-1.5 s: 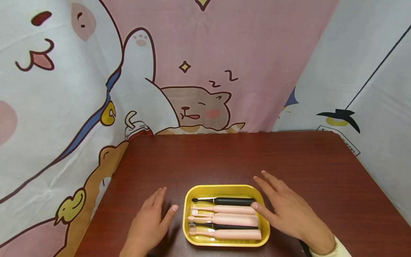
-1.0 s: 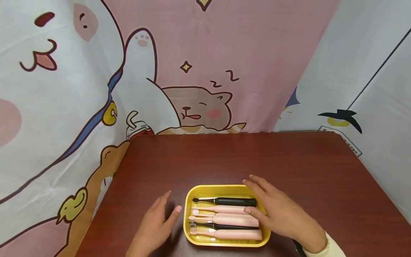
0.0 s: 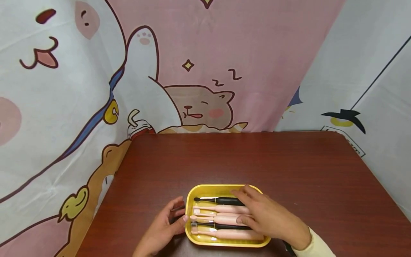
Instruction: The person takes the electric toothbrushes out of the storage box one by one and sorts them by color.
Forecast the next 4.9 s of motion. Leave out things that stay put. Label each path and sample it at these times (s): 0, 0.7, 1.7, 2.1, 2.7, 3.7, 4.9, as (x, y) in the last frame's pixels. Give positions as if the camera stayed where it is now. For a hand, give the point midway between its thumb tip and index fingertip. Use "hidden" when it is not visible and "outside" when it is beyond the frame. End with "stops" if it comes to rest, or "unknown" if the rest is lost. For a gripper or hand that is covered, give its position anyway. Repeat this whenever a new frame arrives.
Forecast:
small pink electric toothbrush: (227, 220) (227, 220) (227, 220) (225, 218) (226, 219) (229, 219) (232, 206)
right hand: (237, 207) (232, 214) (225, 219) (225, 220) (229, 220) (234, 222) (233, 207)

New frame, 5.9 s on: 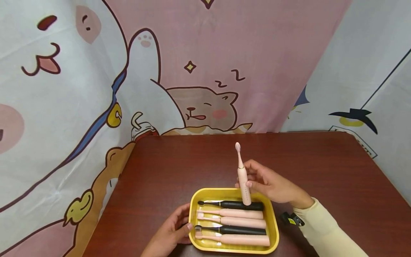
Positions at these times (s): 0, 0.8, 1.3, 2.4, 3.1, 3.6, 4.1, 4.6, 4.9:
small pink electric toothbrush: (243, 178) (250, 156) (250, 142) (249, 129) stops
right hand: (247, 180) (254, 158) (254, 143) (254, 129) (253, 129) (254, 129) stops

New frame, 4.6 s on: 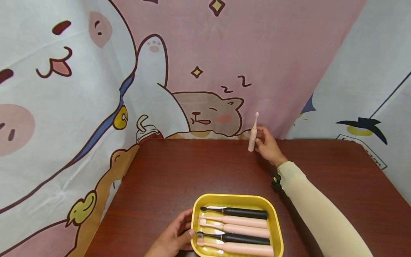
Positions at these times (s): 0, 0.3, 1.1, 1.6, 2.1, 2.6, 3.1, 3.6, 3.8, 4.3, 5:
right hand: (261, 133) (262, 133) (267, 135) (258, 141) (242, 156) (229, 178) (222, 202) (223, 214) (223, 217) (225, 228) (226, 238)

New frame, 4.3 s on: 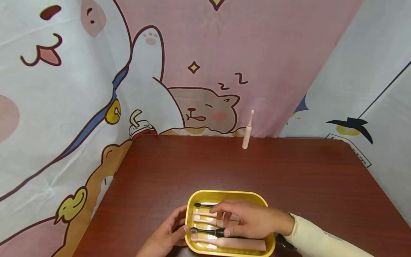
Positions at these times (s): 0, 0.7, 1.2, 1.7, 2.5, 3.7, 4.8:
pink electric toothbrush with wide head: (230, 243) (230, 243) (230, 243) (230, 243) (230, 244) (234, 244) (237, 249)
right hand: (221, 224) (222, 234) (224, 238) (225, 240) (223, 245) (235, 250) (234, 248)

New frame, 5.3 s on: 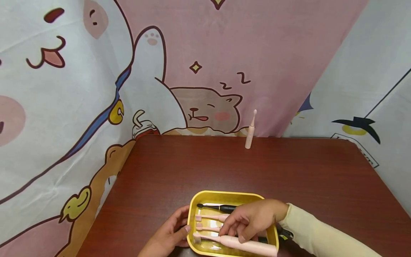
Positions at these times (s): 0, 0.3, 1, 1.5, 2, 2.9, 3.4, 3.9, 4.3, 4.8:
pink electric toothbrush with wide head: (237, 243) (237, 241) (235, 227) (235, 212) (241, 198) (250, 170) (254, 159) (256, 149) (261, 144) (264, 139)
right hand: (234, 241) (232, 238) (234, 224) (237, 209) (244, 195) (254, 169) (257, 157) (260, 150) (264, 144) (268, 139)

